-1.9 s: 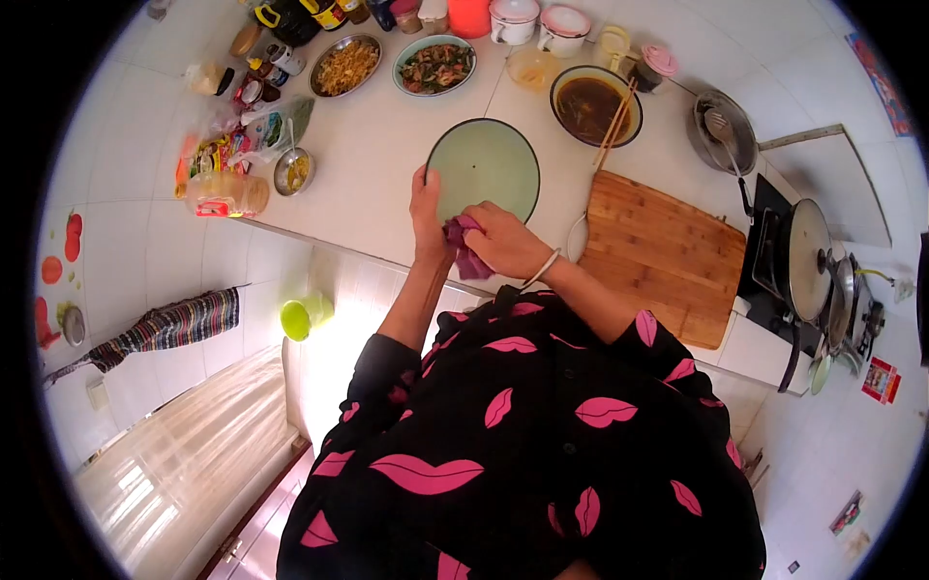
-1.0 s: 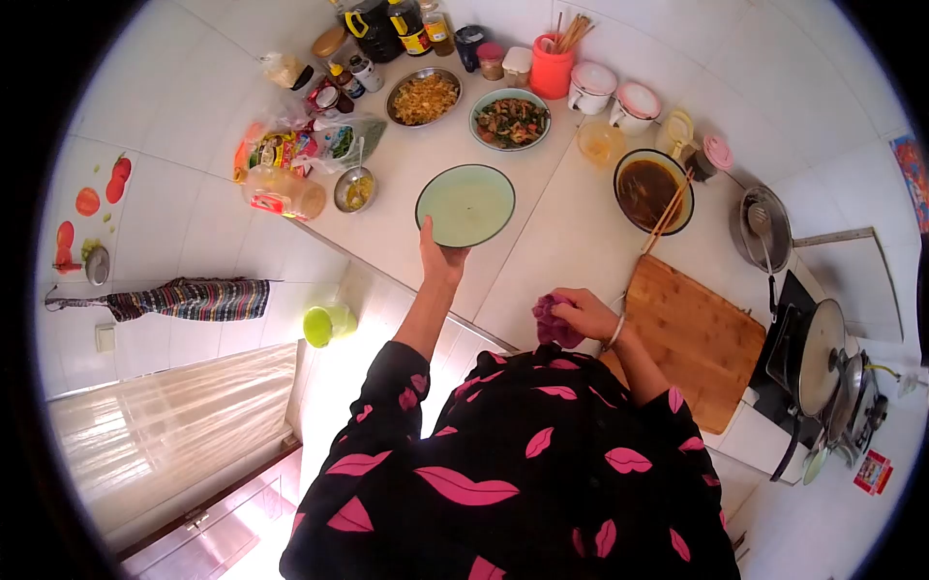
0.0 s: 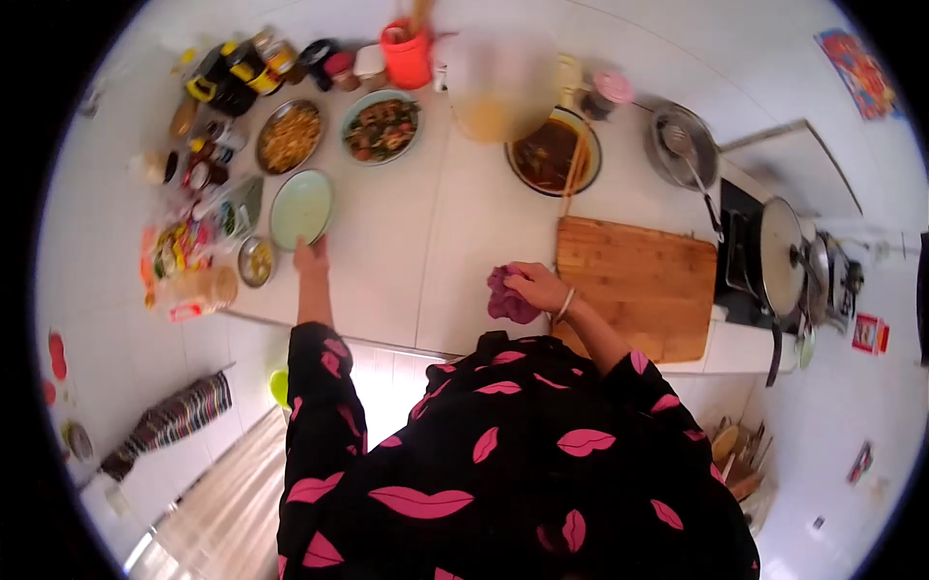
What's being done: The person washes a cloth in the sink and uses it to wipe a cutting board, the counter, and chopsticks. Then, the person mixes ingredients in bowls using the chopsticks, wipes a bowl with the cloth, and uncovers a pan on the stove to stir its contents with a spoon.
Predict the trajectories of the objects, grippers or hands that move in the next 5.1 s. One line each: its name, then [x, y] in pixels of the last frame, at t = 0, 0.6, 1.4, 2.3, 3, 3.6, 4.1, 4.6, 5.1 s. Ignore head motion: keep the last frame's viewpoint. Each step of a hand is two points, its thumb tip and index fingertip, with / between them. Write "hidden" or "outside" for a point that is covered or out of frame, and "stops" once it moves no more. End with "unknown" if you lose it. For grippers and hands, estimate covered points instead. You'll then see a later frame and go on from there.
pale green enamel bowl: [300, 209] [377, 168] [523, 234] [645, 235] [661, 201] [652, 184] [658, 139] [657, 127] [657, 127]
purple cloth: [508, 296] [502, 287] [491, 270] stops
stainless steel basin: [682, 146] [682, 146] [682, 146] [682, 146] [682, 146] [696, 164] [712, 174] stops
slotted metal spoon with black handle: [695, 174] [695, 174] [695, 174] [695, 174] [695, 174] [707, 189] [716, 200] stops
left hand: [298, 237]/[304, 230] [353, 197]/[363, 191] [485, 239]/[489, 236] [618, 232]/[612, 233] [637, 196]/[631, 194] [632, 180]/[621, 184] [644, 143]/[636, 146] [646, 163]/[639, 165] [650, 284]/[648, 267]
right hand: [507, 280]/[503, 282] [500, 273]/[498, 272] [601, 276]/[586, 274] [688, 257]/[678, 250] [687, 186]/[682, 182] [702, 196]/[692, 195] [706, 200]/[698, 199] [691, 216]/[686, 210] [691, 305]/[689, 292]

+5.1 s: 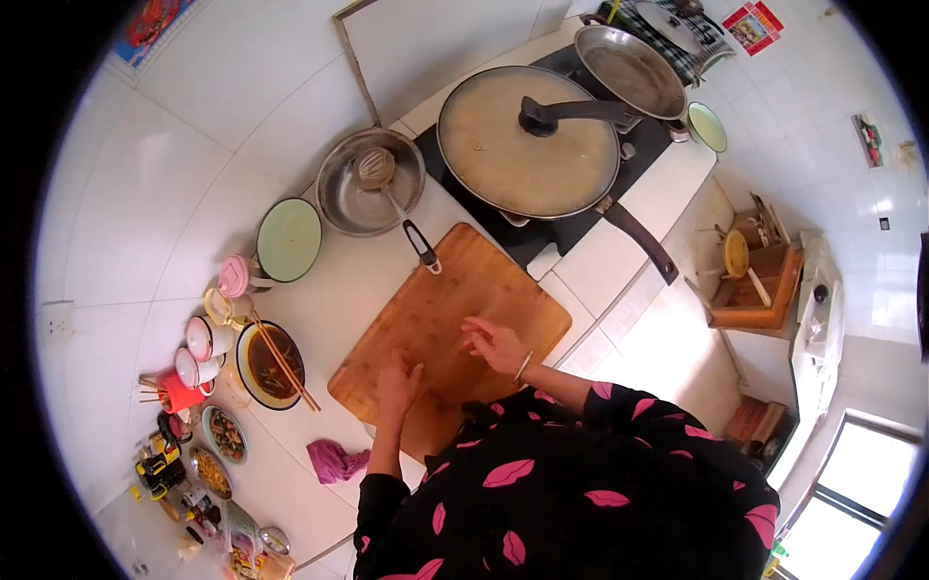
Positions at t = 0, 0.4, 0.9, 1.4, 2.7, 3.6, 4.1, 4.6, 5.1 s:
left hand: [419, 366]/[406, 352] [449, 367]/[423, 341] [459, 370]/[422, 332] [452, 372]/[408, 332] [454, 371]/[414, 336] stops
right hand: [473, 335]/[465, 320] [528, 348]/[520, 334] [556, 315]/[541, 299] [609, 251]/[596, 239] [595, 255]/[581, 239] [588, 261]/[575, 247] [587, 262]/[574, 250] [588, 261]/[573, 250] [602, 205]/[592, 191]

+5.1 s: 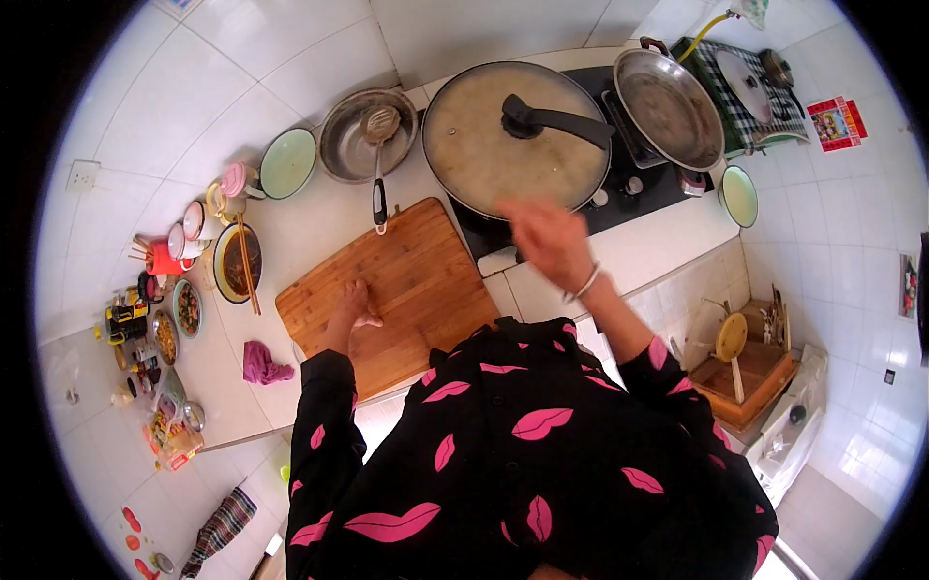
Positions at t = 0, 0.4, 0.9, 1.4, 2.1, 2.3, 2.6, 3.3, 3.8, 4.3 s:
slotted metal spoon with black handle: [379, 162] [379, 162] [379, 162] [379, 162] [379, 162] [379, 162] [379, 162] [375, 167] [372, 159] [545, 117]
glass pan lid with black handle: [517, 141] [513, 141] [580, 100] [678, 117] [668, 108] stops
right hand: [519, 220]/[508, 202] [554, 132]/[544, 111] [642, 90]/[638, 70] [711, 114]/[717, 107] [698, 108]/[705, 99] [696, 105]/[702, 100] [695, 106]/[703, 101] [372, 202]/[382, 210] [382, 179]/[385, 195] [582, 197]/[578, 199]

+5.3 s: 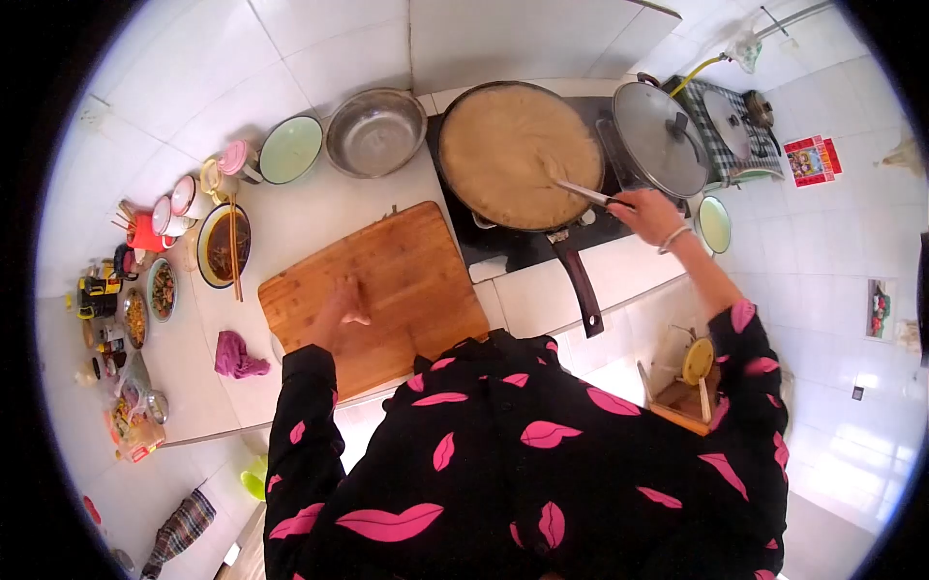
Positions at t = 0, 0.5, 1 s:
slotted metal spoon with black handle: [578, 188] [582, 176] [560, 177]
right hand: [609, 204]/[616, 203] [606, 193]/[615, 195] [582, 194]/[591, 197]

